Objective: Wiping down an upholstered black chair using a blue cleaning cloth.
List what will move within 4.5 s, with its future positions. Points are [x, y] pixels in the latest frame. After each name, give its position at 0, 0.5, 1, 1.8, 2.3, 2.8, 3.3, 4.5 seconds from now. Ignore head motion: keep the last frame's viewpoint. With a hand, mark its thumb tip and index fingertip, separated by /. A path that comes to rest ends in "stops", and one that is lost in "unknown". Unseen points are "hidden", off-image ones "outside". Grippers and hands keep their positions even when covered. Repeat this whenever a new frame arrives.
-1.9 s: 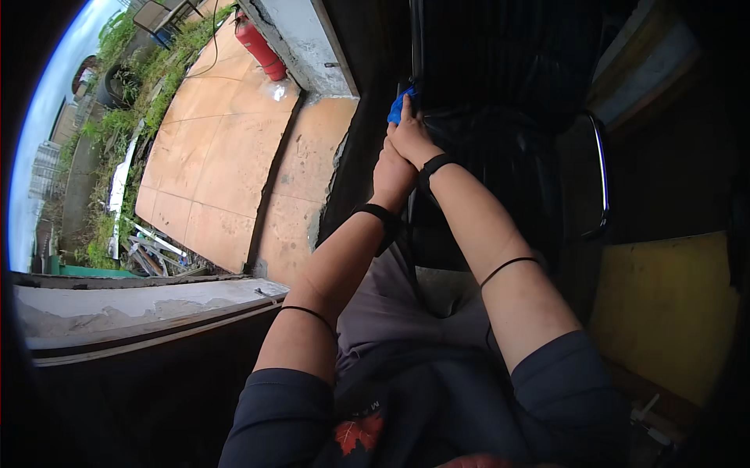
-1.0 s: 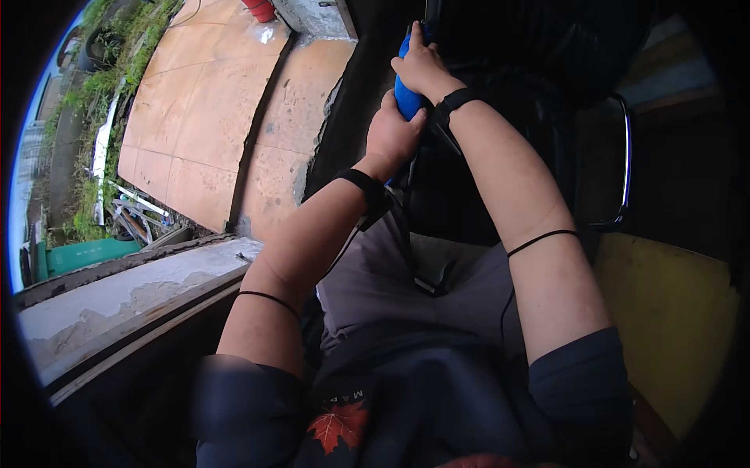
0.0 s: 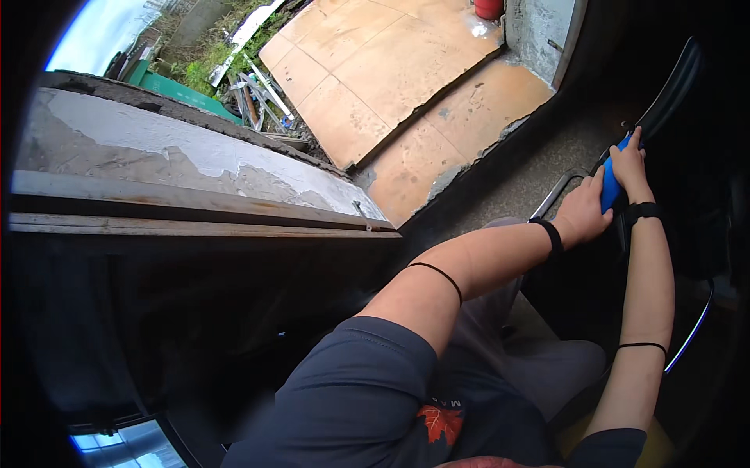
blue cleaning cloth: [611, 178] [611, 167] [603, 178] [615, 145] [608, 151] [612, 161] [610, 147] [616, 146]
left hand: [609, 214]/[598, 167] [607, 212]/[599, 172] [599, 213]/[593, 175] [614, 188]/[606, 156] [601, 203]/[594, 174] [609, 194]/[600, 151] [606, 194]/[597, 171] [618, 186]/[608, 147]
right hand: [616, 146]/[641, 126] [609, 161]/[627, 136] [610, 152]/[617, 127] [614, 144]/[621, 118] [604, 159]/[614, 130] [616, 137]/[618, 110] [604, 156]/[616, 125] [619, 134]/[617, 106]

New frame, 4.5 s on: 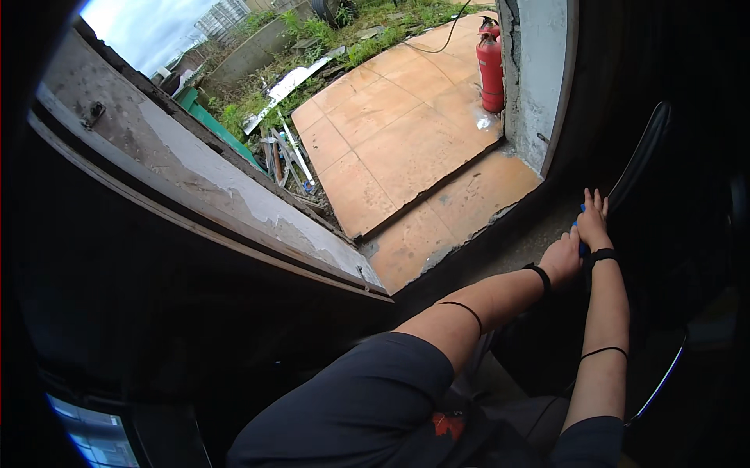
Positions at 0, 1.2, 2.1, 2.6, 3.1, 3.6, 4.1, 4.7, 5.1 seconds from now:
right hand: [586, 214]/[586, 189] [582, 211]/[585, 203] stops

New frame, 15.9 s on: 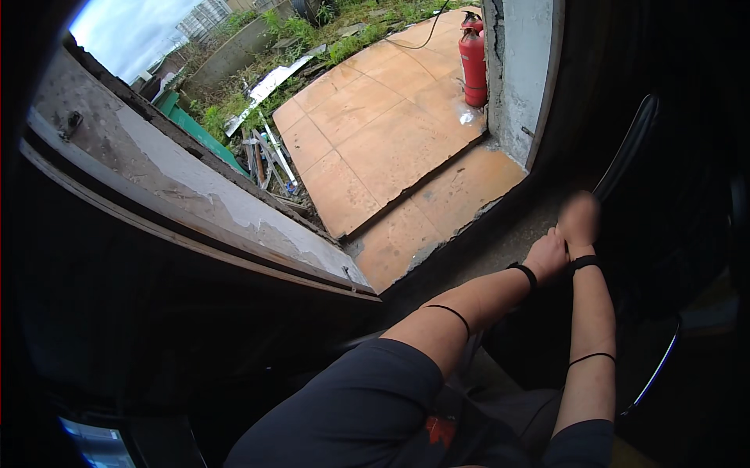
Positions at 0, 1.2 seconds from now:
left hand: [569, 247]/[560, 229] [555, 262]/[548, 249]
right hand: [571, 204]/[575, 205] [555, 223]/[557, 225]

